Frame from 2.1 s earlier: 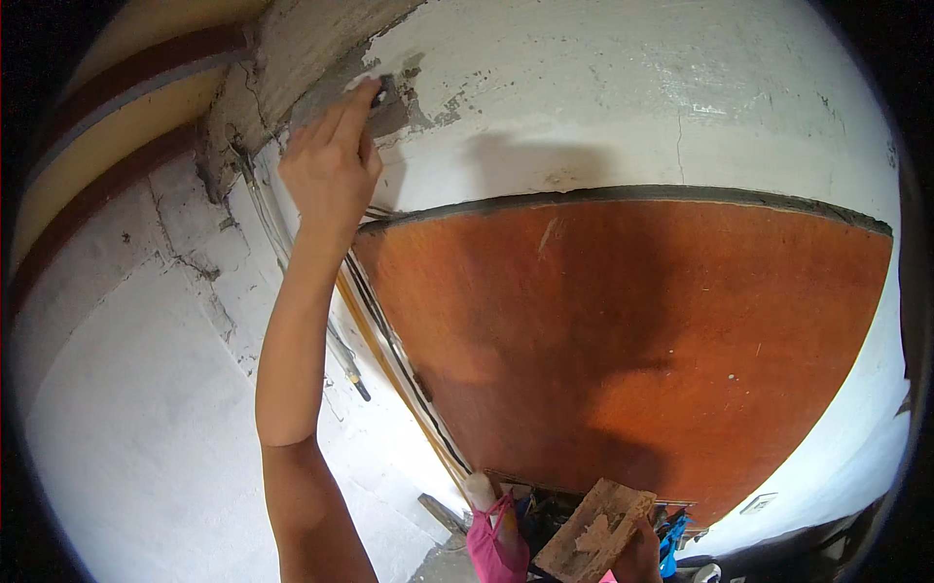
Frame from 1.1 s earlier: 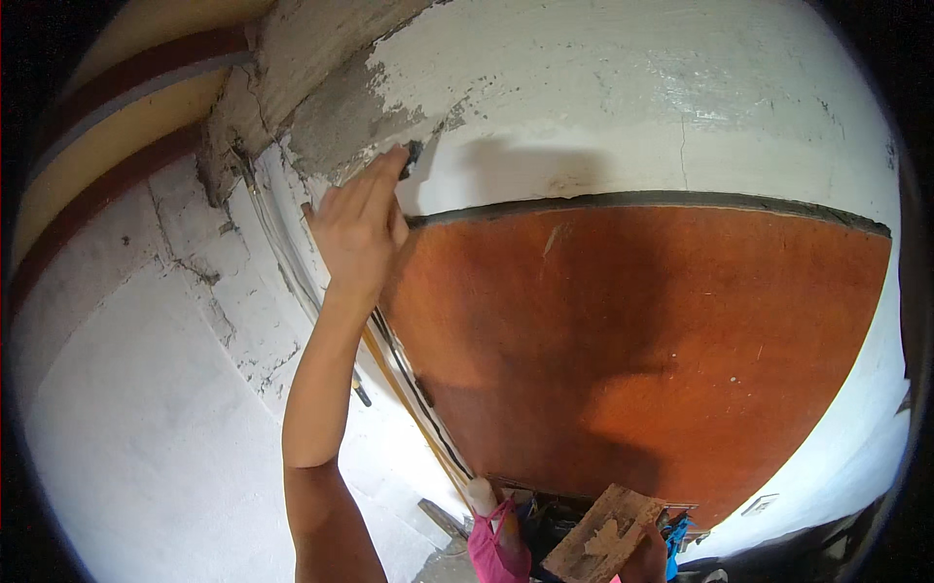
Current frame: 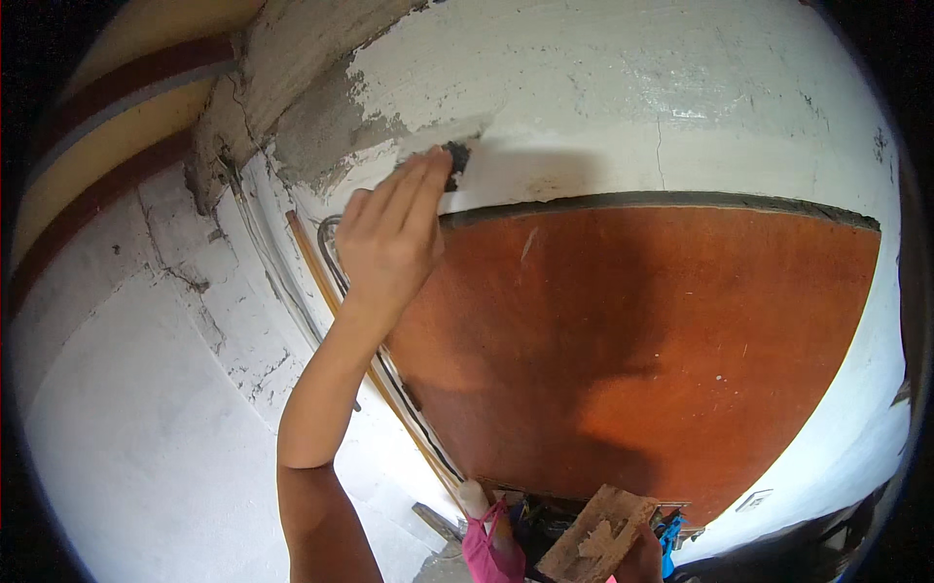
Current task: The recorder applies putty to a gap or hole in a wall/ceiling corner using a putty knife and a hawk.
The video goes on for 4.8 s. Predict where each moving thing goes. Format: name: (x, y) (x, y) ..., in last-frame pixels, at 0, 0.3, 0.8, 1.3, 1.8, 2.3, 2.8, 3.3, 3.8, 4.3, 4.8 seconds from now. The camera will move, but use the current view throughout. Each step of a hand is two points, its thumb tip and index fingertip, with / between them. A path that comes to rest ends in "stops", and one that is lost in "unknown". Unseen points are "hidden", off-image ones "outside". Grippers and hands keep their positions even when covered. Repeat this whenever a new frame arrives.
blue metal putty scraper: (445, 154) (467, 136) (458, 147) (443, 134) (306, 109) (354, 94) (354, 105) (317, 121) (326, 124) (357, 137) (341, 140)
putty-covered rectangular hawk: (594, 539) (592, 538) (591, 538) (596, 540) (591, 532) (591, 533) (583, 530) (573, 532) (574, 537) (589, 542) (586, 546)
left hand: (424, 191)/(448, 150) (444, 179)/(466, 141) (447, 188)/(468, 153) (419, 165)/(449, 134) (302, 130)/(306, 99) (338, 138)/(346, 99) (338, 147)/(353, 108) (304, 152)/(313, 121) (307, 173)/(314, 131) (332, 173)/(346, 133) (347, 170)/(347, 142)
right hand: (650, 516)/(632, 505) (649, 516)/(632, 504) (645, 513)/(631, 502) (650, 516)/(631, 504) (642, 507)/(627, 496) (647, 513)/(630, 500) (633, 509)/(619, 499) (615, 510)/(596, 505) (620, 520)/(602, 514) (639, 520)/(619, 509) (628, 524)/(606, 515)

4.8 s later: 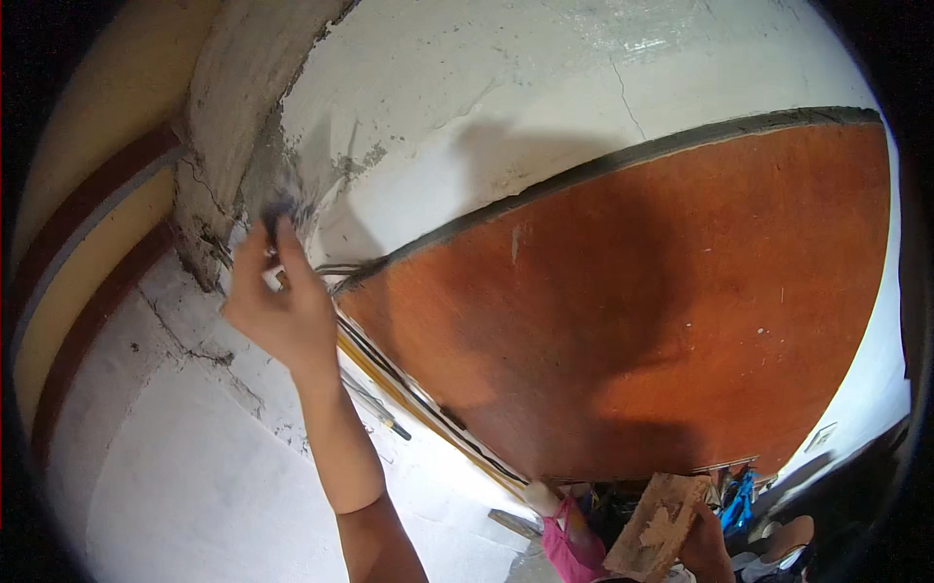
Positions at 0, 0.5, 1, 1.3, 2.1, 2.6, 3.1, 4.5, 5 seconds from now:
blue metal putty scraper: (286, 197) (375, 119) (366, 153) (321, 156) (340, 134) (339, 160) (305, 152) (580, 531) (605, 529)
putty-covered rectangular hawk: (657, 528) (662, 526) (678, 509) (681, 508) (660, 508) (672, 508) (661, 517) (639, 532) (643, 524)
left hand: (303, 224)/(292, 197) (339, 122)/(341, 132) (330, 164)/(328, 170) (272, 166)/(273, 169) (292, 148)/(290, 153) (348, 204)/(345, 168) (302, 197)/(302, 160) (563, 525)/(564, 530) (577, 520)/(574, 523)
right hand: (696, 497)/(673, 492) (711, 492)/(690, 486) (723, 476)/(703, 468) (729, 473)/(712, 463) (705, 471)/(687, 466) (713, 477)/(696, 468) (704, 484)/(691, 472) (683, 488)/(653, 493) (687, 478)/(654, 481)

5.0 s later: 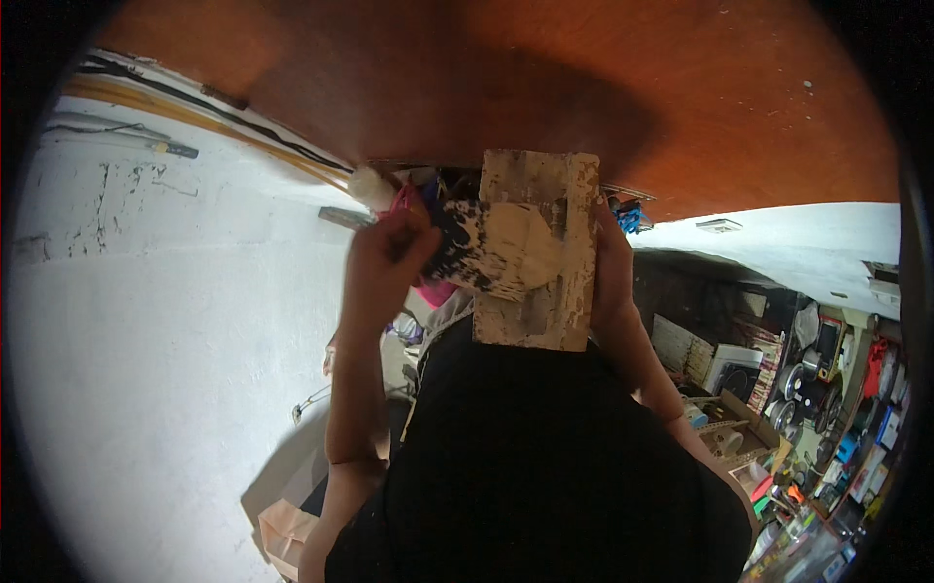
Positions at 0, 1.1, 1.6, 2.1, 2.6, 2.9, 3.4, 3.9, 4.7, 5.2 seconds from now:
blue metal putty scraper: (479, 249) (469, 197) (457, 184) (467, 186) (444, 179) (460, 178) (479, 189) (441, 179) (473, 187) (470, 190)
putty-covered rectangular hawk: (536, 249) (536, 254) (530, 258) (531, 257) (529, 258) (528, 257) (534, 262) (520, 265) (524, 267) (515, 268)
left hand: (435, 232)/(431, 237) (433, 192)/(434, 194) (435, 180)/(435, 186) (434, 182)/(431, 187) (430, 174)/(425, 180) (430, 168)/(426, 182) (444, 177)/(443, 184) (443, 177)/(441, 181) (446, 178)/(444, 177) (444, 179)/(440, 185)
right hand: (605, 199)/(552, 187) (602, 209)/(558, 194) (597, 210)/(549, 198) (595, 213)/(551, 197) (594, 209)/(545, 196) (595, 214)/(552, 188) (592, 222)/(556, 193) (589, 219)/(545, 202) (591, 222)/(547, 204) (585, 222)/(541, 214)

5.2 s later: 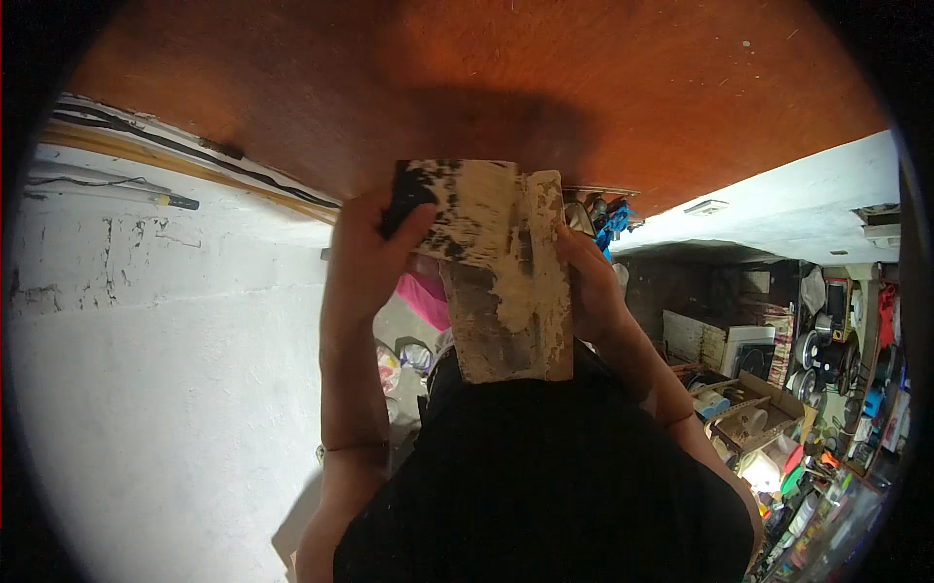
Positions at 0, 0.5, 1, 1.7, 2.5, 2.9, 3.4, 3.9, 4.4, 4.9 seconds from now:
blue metal putty scraper: (454, 211) (456, 215) (457, 217) (440, 227) (443, 230) (447, 238) (457, 277) (484, 303) (437, 294) (513, 305)
putty-covered rectangular hawk: (508, 278) (516, 277) (516, 276) (515, 287) (517, 287) (518, 284) (526, 283) (536, 289) (536, 293) (540, 301)
left hand: (429, 205)/(426, 211) (432, 212)/(425, 219) (431, 215)/(429, 216) (426, 224)/(425, 224) (423, 228)/(420, 230) (429, 240)/(425, 239) (448, 280)/(442, 281) (466, 302)/(464, 299) (421, 293)/(423, 283) (506, 304)/(494, 311)
right hand: (566, 224)/(525, 224) (571, 229)/(535, 228) (568, 235)/(530, 232) (571, 230)/(529, 232) (572, 235)/(532, 228) (573, 230)/(535, 233) (587, 232)/(547, 231) (596, 240)/(558, 239) (597, 246)/(559, 242) (597, 256)/(560, 252)

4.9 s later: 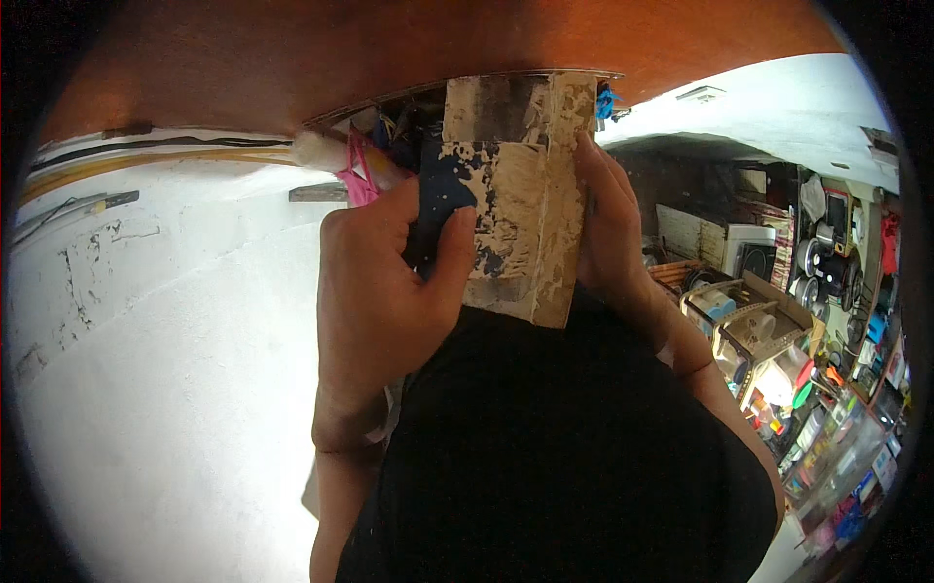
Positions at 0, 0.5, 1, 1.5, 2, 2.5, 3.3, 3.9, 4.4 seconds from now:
blue metal putty scraper: (479, 207) (493, 213) (520, 193) (489, 206) (507, 175) (473, 151) (415, 197) (404, 170) (432, 142)
putty-covered rectangular hawk: (518, 198) (522, 199) (528, 200) (534, 192) (535, 190) (526, 194) (526, 174) (521, 175) (501, 182)
left hand: (468, 206)/(454, 218) (482, 213)/(470, 227) (509, 228)/(489, 254) (473, 210)/(458, 228) (488, 175)/(478, 187) (473, 147)/(457, 166) (395, 198)/(396, 201) (377, 178)/(383, 181) (412, 143)/(415, 149)
right hand: (584, 137)/(535, 137) (589, 139)/(536, 136) (592, 140)/(547, 145) (605, 132)/(555, 137) (614, 136)/(552, 134) (611, 140)/(552, 132) (610, 123)/(552, 108) (603, 121)/(543, 112) (574, 125)/(529, 120)

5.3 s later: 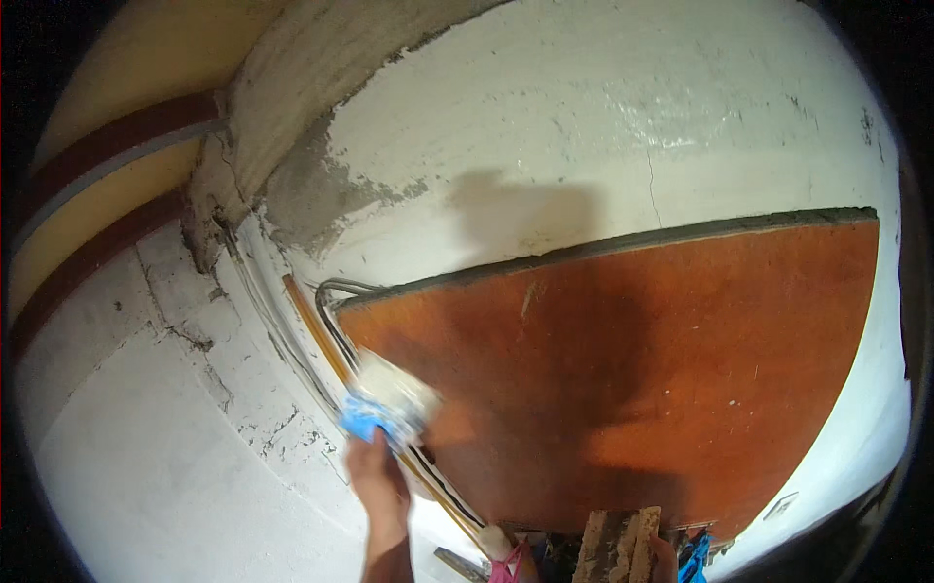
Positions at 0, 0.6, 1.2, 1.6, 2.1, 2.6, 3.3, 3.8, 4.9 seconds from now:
blue metal putty scraper: (388, 401) (410, 216) (418, 218) (411, 235) (422, 236) (433, 235) (407, 193) (442, 179) (406, 236)
putty-covered rectangular hawk: (617, 552) (643, 551) (636, 550) (629, 558) (634, 562) (635, 565) (636, 567) (629, 564) (629, 570)
left hand: (378, 428)/(385, 422) (391, 266)/(394, 206) (404, 269)/(410, 208) (384, 287)/(399, 216) (403, 289)/(410, 229) (412, 280)/(421, 227) (392, 237)/(404, 181) (419, 219)/(435, 171) (383, 265)/(409, 217)
right hand: (659, 537)/(643, 530) (696, 534)/(686, 523) (678, 525)/(673, 518) (670, 536)/(662, 528) (676, 545)/(662, 537) (677, 542)/(658, 540) (681, 546)/(661, 540) (675, 538)/(652, 536) (677, 545)/(653, 539)

